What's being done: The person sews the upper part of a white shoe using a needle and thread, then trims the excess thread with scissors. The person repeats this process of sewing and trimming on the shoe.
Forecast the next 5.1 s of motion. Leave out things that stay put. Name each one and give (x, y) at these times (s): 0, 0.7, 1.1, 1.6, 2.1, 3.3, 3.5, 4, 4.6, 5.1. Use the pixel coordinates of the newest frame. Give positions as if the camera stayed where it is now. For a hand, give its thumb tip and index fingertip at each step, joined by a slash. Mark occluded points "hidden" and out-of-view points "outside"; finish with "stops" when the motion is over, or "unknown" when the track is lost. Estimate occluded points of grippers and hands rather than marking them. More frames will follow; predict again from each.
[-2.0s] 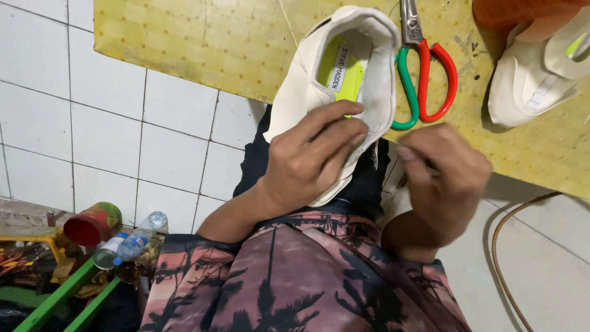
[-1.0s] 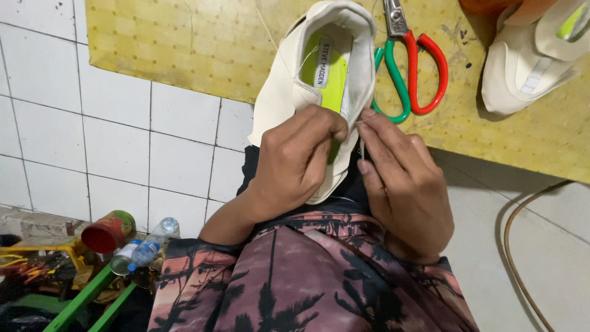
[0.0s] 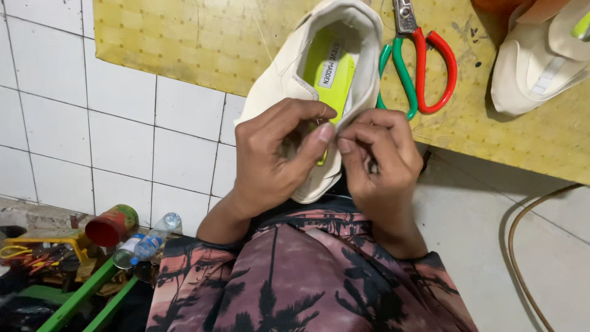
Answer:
white shoe upper with lime insole: (315, 92) (294, 81) (284, 82) (293, 82) (299, 83) (290, 83) (295, 82) (283, 85) stops
needle and thread: (318, 120) (264, 124) (264, 124) (265, 125) (254, 128) (291, 124) (301, 120) (285, 117) (266, 113) (266, 112)
left hand: (327, 125)/(329, 118) (267, 118)/(270, 130) (265, 112)/(269, 129) (277, 126)/(276, 125) (285, 124)/(284, 120) (292, 123)/(278, 111) (312, 125)/(296, 113) (280, 122)/(273, 117) (275, 122)/(271, 122) (278, 124)/(273, 123)
right hand: (344, 133)/(348, 131) (309, 137)/(296, 142) (305, 133)/(290, 145) (311, 128)/(297, 139) (312, 131)/(300, 141) (309, 123)/(311, 120) (320, 125)/(320, 120) (305, 152)/(302, 140) (292, 125)/(287, 122) (295, 125)/(288, 124)

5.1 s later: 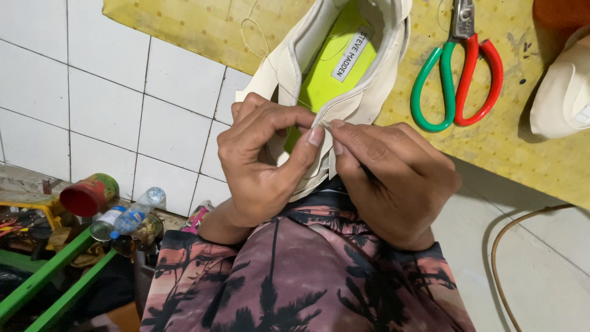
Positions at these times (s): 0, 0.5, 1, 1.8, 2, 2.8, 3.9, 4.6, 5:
white shoe upper with lime insole: (332, 85) (332, 82) (334, 78) (333, 75) (334, 76) (340, 77) (343, 88) (345, 85) (345, 91)
needle and thread: (309, 111) (318, 115) (330, 118) (348, 123) (348, 123) hidden hidden (389, 130) (419, 119)
left hand: (320, 126)/(315, 125) (328, 126)/(325, 129) (351, 135)/(349, 137) (353, 129)/(347, 139) (353, 130)/(348, 138) (358, 159)/(359, 157) (364, 125)/(373, 119) (344, 118)/(377, 108) (322, 146)/(334, 163)
right hand: (339, 130)/(334, 129) (351, 135)/(343, 130) (378, 144)/(363, 121) (366, 118)/(359, 121) (363, 117)/(358, 121) (390, 119)/(388, 128) (422, 156)/(415, 168) (385, 149)/(389, 129) (500, 145)/(560, 116)

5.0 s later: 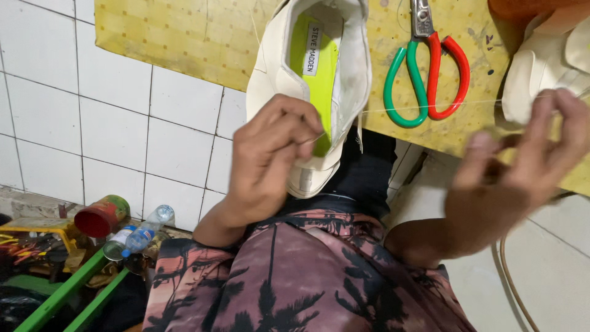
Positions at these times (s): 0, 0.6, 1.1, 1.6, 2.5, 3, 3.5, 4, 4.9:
white shoe upper with lime insole: (312, 88) (313, 76) (312, 79) (313, 79) (313, 117) (307, 139) (312, 134) (314, 135) (326, 126)
scissors with red and green handles: (424, 48) (424, 48) (424, 48) (424, 48) (418, 49) (456, 123) (440, 160) (445, 108) (387, 169)
needle and thread: (387, 110) (334, 101) (336, 105) (329, 105) (281, 116) (253, 123) (261, 124) (271, 129) (273, 73)
left hand: (296, 141)/(307, 155) (328, 114)/(342, 100) (339, 116)/(341, 109) (335, 107)/(341, 106) (323, 122)/(282, 75) (291, 168)/(266, 108) (296, 168)/(278, 112) (301, 168)/(288, 116) (310, 131)/(318, 147)
right hand: (475, 130)/(522, 95) (353, 118)/(353, 124) (351, 124)/(353, 123) (351, 119)/(352, 119) (419, 101)/(432, 62) (413, 157)/(441, 105) (359, 169)/(407, 148) (370, 101)/(409, 91) (371, 168)/(389, 146)

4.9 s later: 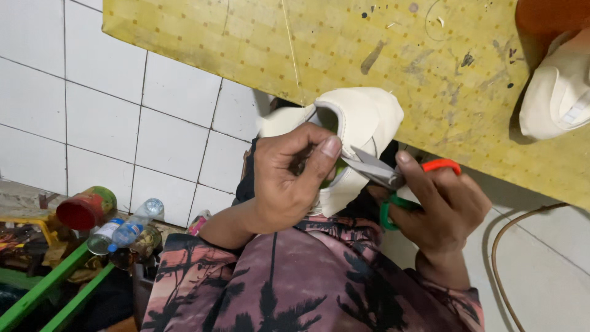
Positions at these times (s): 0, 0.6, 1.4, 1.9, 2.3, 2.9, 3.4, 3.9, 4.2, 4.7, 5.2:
white shoe upper with lime insole: (348, 136) (348, 133) (351, 135) (353, 134) (353, 134) (354, 135) (354, 135) (355, 136) (355, 135) (349, 136) (339, 130)
scissors with red and green handles: (398, 179) (402, 180) (408, 177) (412, 177) (412, 182) (414, 185) (413, 179) (415, 184) (418, 185) (428, 180) (376, 179)
needle and thread: (297, 78) (297, 80) (299, 77) (301, 79) (302, 80) (303, 80) (303, 81) (303, 81) (306, 81) (297, 81) (281, 78)
left hand: (333, 142)/(337, 157) (333, 140)/(340, 154) (340, 141)/(346, 158) (340, 141)/(347, 156) (342, 146)/(348, 164) (345, 147)/(350, 167) (344, 145)/(351, 165) (345, 147)/(352, 167) (348, 149)/(355, 171) (334, 145)/(342, 162) (331, 152)/(319, 158)
right hand: (383, 177)/(403, 157) (409, 187)/(411, 160) (418, 190)/(418, 157) (408, 190)/(422, 157) (388, 185)/(417, 171) (405, 190)/(425, 165) (417, 182)/(423, 158) (387, 187)/(424, 160) (390, 187)/(429, 163) (392, 188)/(426, 152) (346, 188)/(381, 143)

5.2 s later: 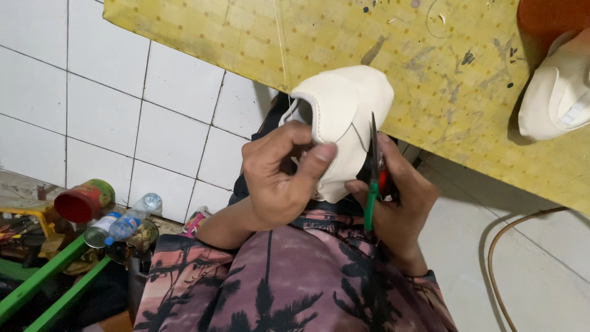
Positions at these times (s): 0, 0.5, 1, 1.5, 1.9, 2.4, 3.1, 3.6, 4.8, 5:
white shoe upper with lime insole: (339, 124) (338, 130) (336, 124) (336, 124) (329, 116) (334, 117) (339, 118) (332, 112) (346, 88) (343, 89)
scissors with red and green handles: (375, 175) (375, 208) (375, 188) (400, 191) (366, 206) (365, 201) (389, 165) (414, 166) (452, 67) (452, 67)
needle and thread: (283, 69) (287, 72) (284, 72) (284, 71) (275, 63) (298, 136) (288, 133) hidden hidden hidden
left hand: (331, 146)/(318, 152) (307, 135)/(317, 151) (304, 131)/(315, 147) (306, 130)/(316, 146) (293, 122)/(308, 141) (317, 159)/(311, 128) (297, 147)/(299, 143) (355, 164)/(348, 151) (336, 118)/(329, 108) (334, 117)/(329, 108)
right hand: (345, 185)/(381, 141) (382, 231)/(354, 193) (398, 206)/(350, 210) (417, 211)/(364, 203) (388, 222)/(340, 222) (382, 221)/(335, 215) (393, 191)/(355, 169) (418, 191)/(381, 158) (429, 149)/(421, 118) (370, 155)/(369, 140)

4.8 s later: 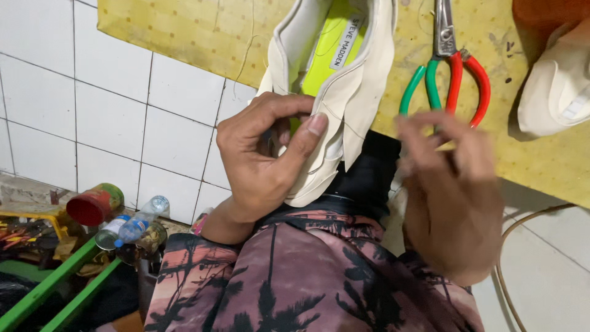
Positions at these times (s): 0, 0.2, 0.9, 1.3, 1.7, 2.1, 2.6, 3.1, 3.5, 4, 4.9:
white shoe upper with lime insole: (330, 88) (327, 89) (321, 82) (323, 82) (323, 82) (325, 80) (328, 76) (326, 76) (329, 76) (357, 76) (366, 77)
needle and thread: hidden hidden (290, 101) (292, 101) (291, 101) (294, 106) (321, 115) (347, 124) (348, 122) (347, 113) (346, 98)
left hand: (321, 118)/(314, 109) (319, 117)/(314, 109) (318, 120)/(315, 118) (317, 118)/(316, 119) (319, 121)/(317, 119) (326, 126)/(327, 129) (345, 134)/(346, 136) (350, 130)/(352, 135) (350, 127)/(349, 133) (362, 125)/(364, 103) (389, 127)/(393, 130)
right hand: (418, 146)/(408, 115) (356, 154)/(355, 139) (336, 130)/(331, 123) (338, 129)/(332, 123) (336, 131)/(332, 126) (351, 133)/(339, 134) (374, 140)/(356, 119) (370, 126)/(354, 125) (364, 125)/(360, 118) (394, 137)/(408, 131) (408, 126)/(410, 133)

